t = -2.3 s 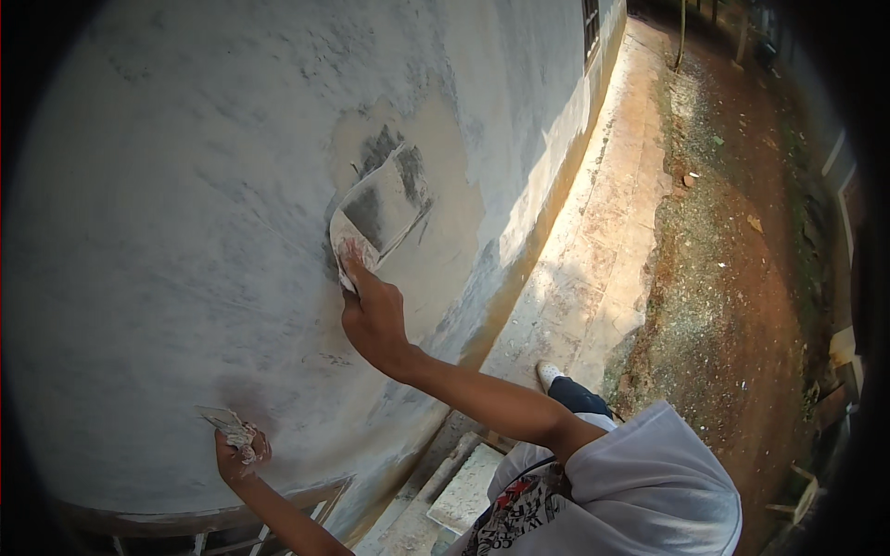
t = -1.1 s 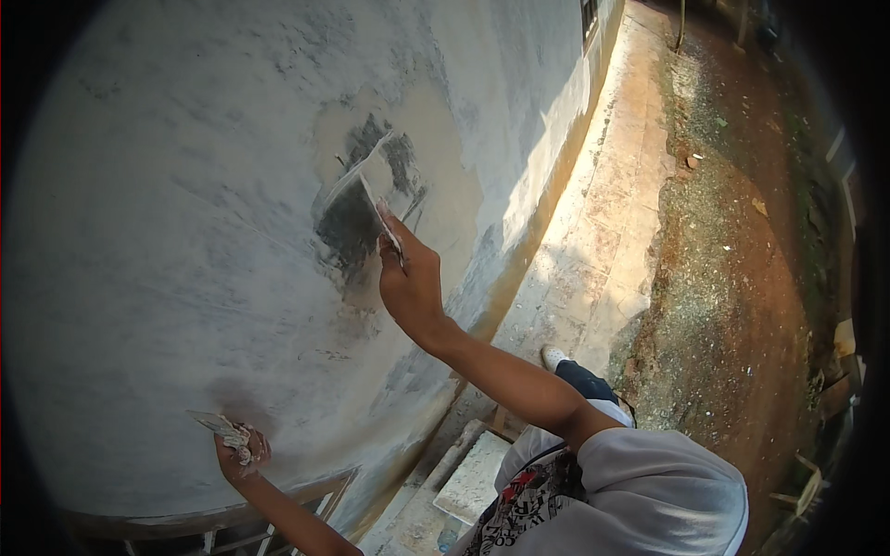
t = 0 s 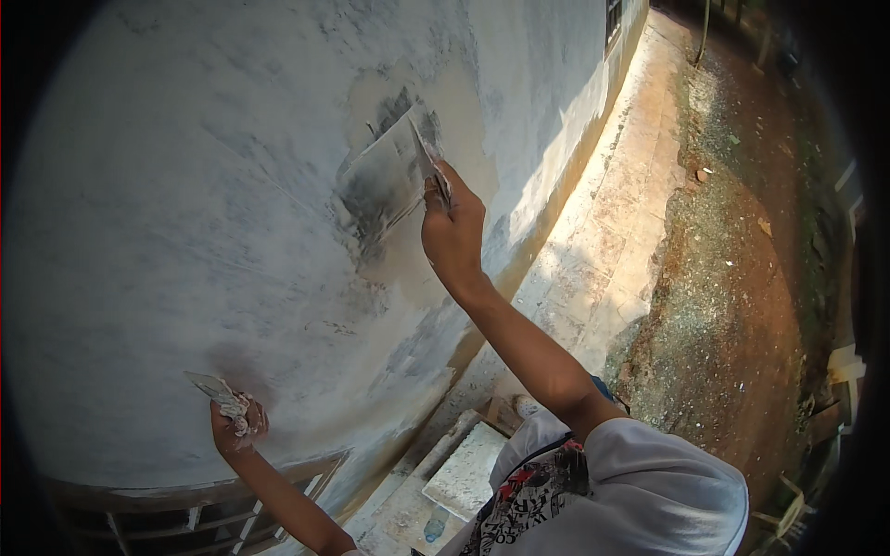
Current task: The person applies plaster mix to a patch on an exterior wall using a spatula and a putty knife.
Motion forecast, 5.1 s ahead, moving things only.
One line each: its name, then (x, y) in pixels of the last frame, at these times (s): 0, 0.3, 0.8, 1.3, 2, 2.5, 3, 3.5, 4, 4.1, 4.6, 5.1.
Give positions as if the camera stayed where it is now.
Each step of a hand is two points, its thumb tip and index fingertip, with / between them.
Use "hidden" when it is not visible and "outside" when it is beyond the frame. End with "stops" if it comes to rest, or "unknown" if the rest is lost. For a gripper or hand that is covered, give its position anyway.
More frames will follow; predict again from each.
wide red plastic spatula: (430, 164) (345, 238) (342, 241) (365, 230) (446, 341) (509, 308) (525, 327) (529, 272) (528, 306) (529, 290) (539, 313) (550, 267)
narrow metal putty knife: (222, 398) (225, 393) (222, 393) (232, 395) (446, 396) (445, 377) (469, 377) (477, 361) (478, 345) (482, 350) (502, 355) (524, 337)
left hand: (239, 421)/(235, 386) (237, 421)/(234, 386) (237, 417)/(237, 384) (241, 419)/(241, 386) (457, 411)/(455, 377) (454, 420)/(456, 390) (477, 415)/(477, 379) (486, 400)/(485, 372) (491, 392)/(491, 364) (495, 393)/(495, 365) (512, 396)/(512, 365) (521, 386)/(531, 361)
right hand: (427, 193)/(422, 162) (366, 270)/(354, 230) (362, 267)/(350, 231) (386, 258)/(375, 234) (515, 349)/(459, 348) (531, 321)/(510, 302) (539, 344)/(510, 327) (554, 289)/(539, 270) (540, 325)/(526, 310) (545, 305)/(531, 289) (562, 328)/(533, 310) (569, 287)/(564, 268)

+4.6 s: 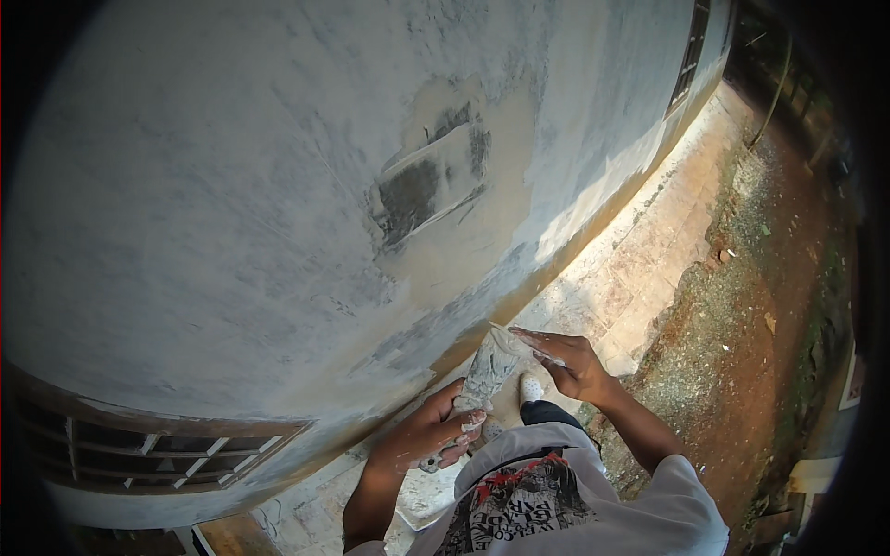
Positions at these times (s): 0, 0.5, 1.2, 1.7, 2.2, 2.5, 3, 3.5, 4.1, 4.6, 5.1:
wide red plastic spatula: (530, 346) (552, 307) (542, 302) (495, 350) (519, 183) (412, 200) (500, 181) (421, 274) (508, 347) (580, 304) (538, 354)
narrow metal putty knife: (485, 375) (510, 365) (469, 330) (441, 353) (248, 320) (231, 334) (234, 324) (342, 348) (473, 388) (513, 357) (501, 328)
left hand: (484, 415)/(492, 387) (495, 408)/(510, 389) (474, 376)/(472, 354) (401, 369)/(413, 363) (250, 353)/(252, 328) (228, 368)/(240, 342) (233, 363)/(243, 337) (337, 387)/(346, 359) (475, 413)/(483, 392) (515, 389)/(517, 371) (506, 373)/(506, 355)
right hand: (547, 366)/(526, 343) (564, 330)/(565, 312) (567, 317)/(559, 298) (530, 348)/(507, 338) (510, 192)/(506, 175) (396, 238)/(411, 209) (498, 195)/(493, 176) (442, 286)/(427, 276) (556, 380)/(517, 359) (598, 326)/(587, 311) (557, 363)/(542, 349)

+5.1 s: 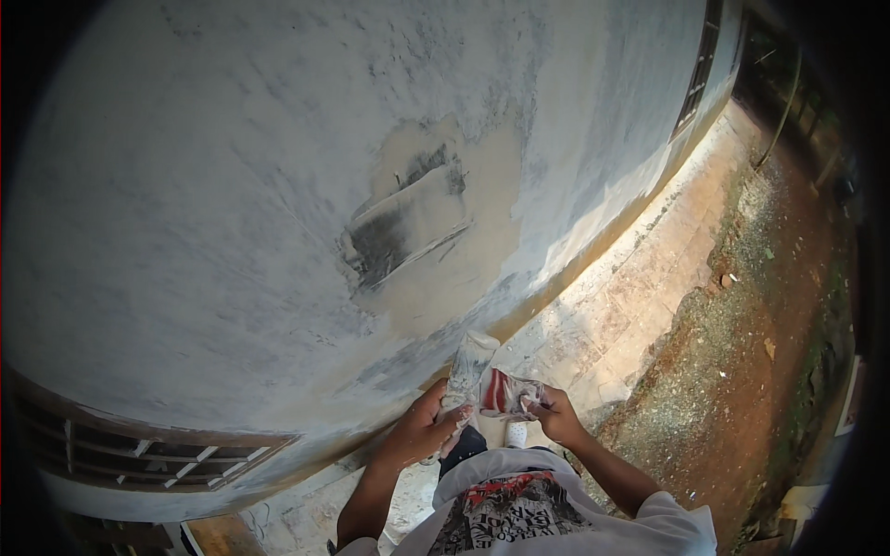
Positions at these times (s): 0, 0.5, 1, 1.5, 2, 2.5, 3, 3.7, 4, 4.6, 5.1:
wide red plastic spatula: (509, 393) (482, 378) (485, 216) (366, 285) (325, 268) (309, 262) (295, 273) (457, 207) (323, 283) (496, 220) (524, 215)
narrow metal putty knife: (467, 371) (411, 382) (160, 308) (135, 330) (129, 331) (129, 330) (128, 333) (124, 334) (123, 336) (124, 338) (122, 344)
left hand: (469, 416)/(472, 397) (373, 392)/(388, 384) (180, 349)/(179, 320) (146, 360)/(150, 334) (146, 363)/(148, 335) (145, 367)/(146, 332) (146, 371)/(148, 340) (137, 355)/(141, 332) (136, 359)/(140, 331) (145, 374)/(141, 338) (145, 384)/(141, 353)
right hand: (528, 403)/(513, 388) (515, 386)/(494, 375) (477, 243)/(489, 220) (384, 308)/(388, 272) (349, 309)/(347, 271) (324, 304)/(318, 266) (310, 316)/(303, 276) (441, 247)/(443, 208) (331, 319)/(330, 281) (512, 230)/(509, 217) (541, 218)/(529, 207)

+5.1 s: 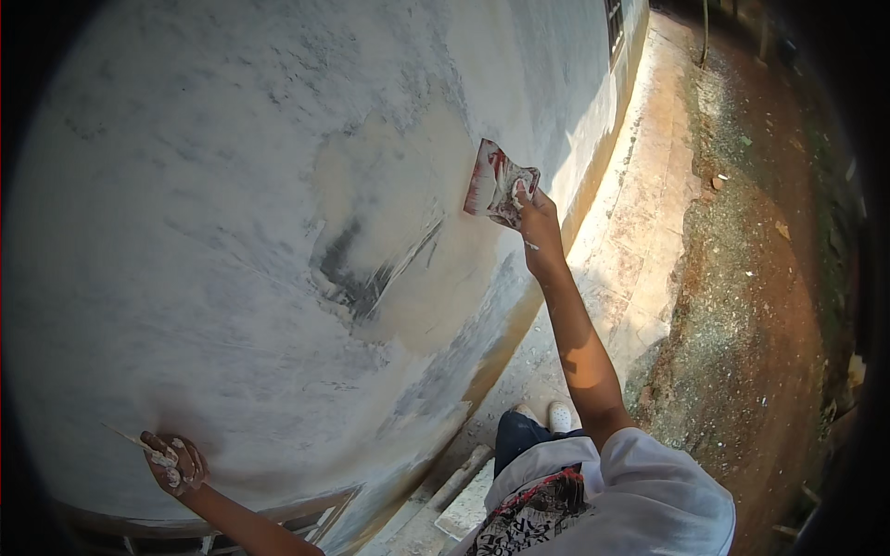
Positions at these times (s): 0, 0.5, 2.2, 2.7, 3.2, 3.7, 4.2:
wide red plastic spatula: (498, 186) (398, 255) (360, 364) (508, 323) (518, 376) (578, 332) (582, 388)
narrow metal putty knife: (145, 446) (152, 459) (141, 451) (453, 429) (506, 420) (498, 403) (524, 406)
left hand: (178, 478)/(165, 450) (177, 477)/(169, 454) (170, 474)/(162, 452) (460, 465)/(462, 447) (512, 443)/(521, 416) (500, 442)/(507, 420) (518, 448)/(526, 431)
right hand: (516, 182)/(501, 177) (396, 302)/(396, 264) (377, 396)/(357, 367) (538, 329)/(525, 316) (577, 399)/(531, 390) (595, 351)/(586, 334) (584, 397)/(569, 388)

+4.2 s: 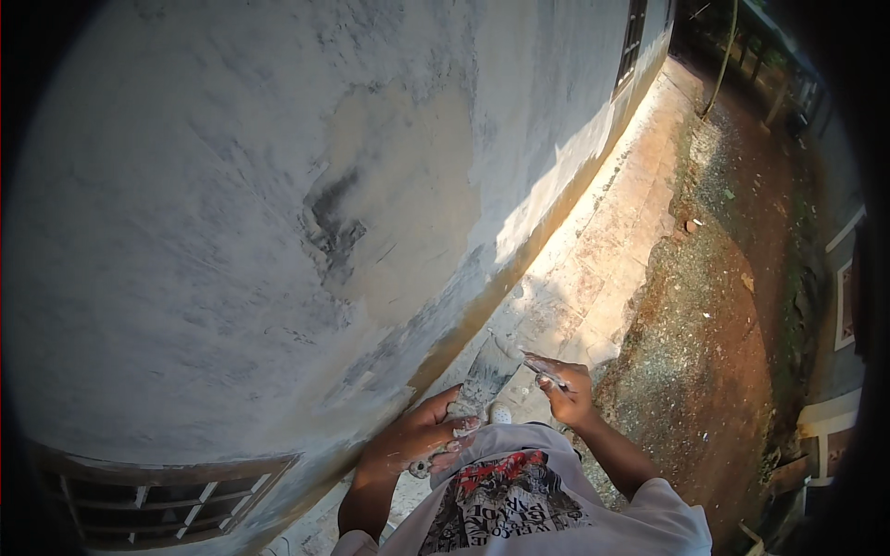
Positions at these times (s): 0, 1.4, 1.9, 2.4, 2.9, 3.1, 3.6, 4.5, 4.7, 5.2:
wide red plastic spatula: (540, 371) (422, 290) (290, 277) (350, 212) (367, 295) (420, 284) (445, 385) (496, 378) (491, 386) (497, 322)
narrow metal putty knife: (485, 377) (213, 403) (204, 414) (208, 409) (208, 399) (308, 398) (420, 439) (453, 379) (442, 389) (315, 362)
left hand: (476, 417)/(484, 403) (217, 426)/(221, 408) (211, 436)/(211, 415) (217, 433)/(218, 415) (212, 427)/(216, 407) (313, 430)/(319, 413) (440, 431)/(441, 429) (422, 400)/(429, 388) (412, 404)/(420, 398) (318, 376)/(311, 362)
right hand: (540, 380)/(528, 369) (448, 285)/(429, 276) (285, 322)/(285, 271) (332, 254)/(343, 215) (394, 285)/(374, 279) (459, 287)/(437, 271) (497, 413)/(461, 408) (527, 368)/(508, 357) (521, 373)/(500, 367) (530, 318)/(507, 310)

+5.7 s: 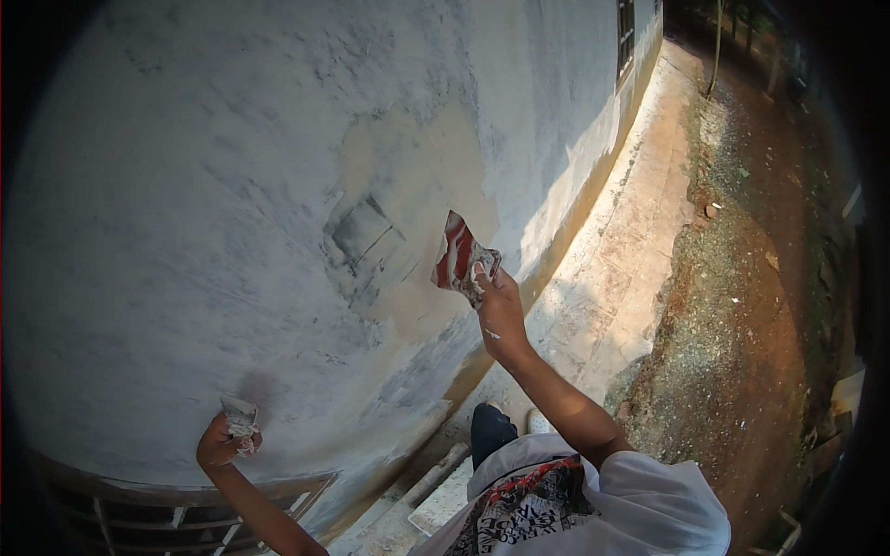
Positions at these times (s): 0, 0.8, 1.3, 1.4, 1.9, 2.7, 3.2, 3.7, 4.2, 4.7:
wide red plastic spatula: (463, 260) (399, 219) (404, 204) (377, 208) (480, 154) (419, 188) (295, 340) (361, 284) (476, 188) (350, 310)
narrow metal putty knife: (241, 420) (242, 422) (240, 419) (241, 418) (241, 424) (239, 426) (232, 429) (233, 427) (234, 432) (228, 433)
right hand: (473, 266)/(460, 258) (392, 273)/(399, 225) (397, 255)/(407, 201) (368, 260)/(368, 211) (478, 175)/(481, 144) (414, 232)/(421, 183) (314, 380)/(293, 340) (356, 327)/(350, 288) (469, 214)/(479, 181) (349, 352)/(339, 314)

